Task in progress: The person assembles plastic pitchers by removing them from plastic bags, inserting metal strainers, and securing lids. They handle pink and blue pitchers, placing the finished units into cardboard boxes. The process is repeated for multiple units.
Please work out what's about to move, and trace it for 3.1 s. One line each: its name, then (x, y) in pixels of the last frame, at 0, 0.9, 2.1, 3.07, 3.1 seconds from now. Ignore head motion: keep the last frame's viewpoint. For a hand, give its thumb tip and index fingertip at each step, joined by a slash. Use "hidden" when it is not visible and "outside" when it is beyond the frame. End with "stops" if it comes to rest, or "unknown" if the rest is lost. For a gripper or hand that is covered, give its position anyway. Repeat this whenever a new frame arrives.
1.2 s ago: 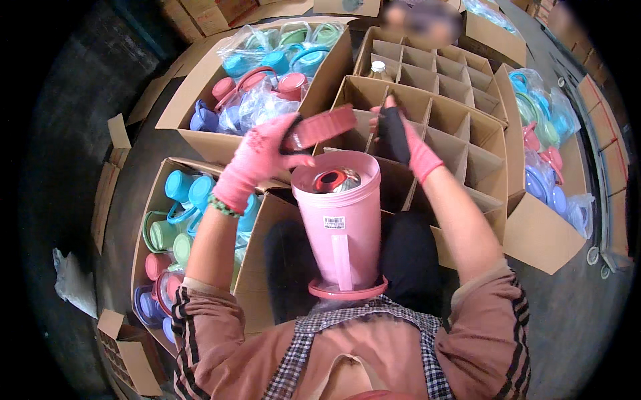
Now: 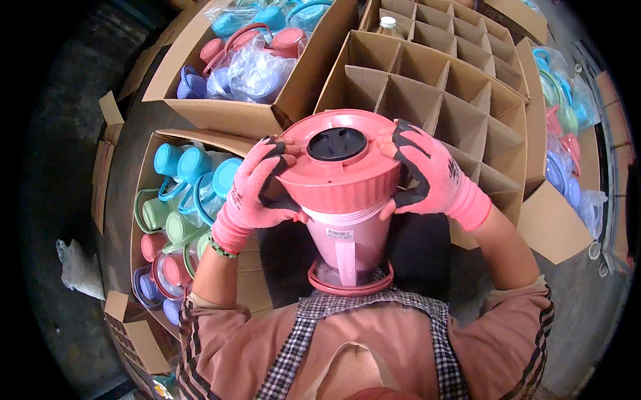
left hand: (302, 222)/(287, 154) (313, 228)/(302, 168) (304, 227)/(290, 167) (292, 201)/(283, 136) (293, 196)/(286, 133)
right hand: (386, 212)/(389, 151) (378, 217)/(377, 172) (366, 230)/(372, 181) (399, 197)/(401, 114) (403, 190)/(406, 105)

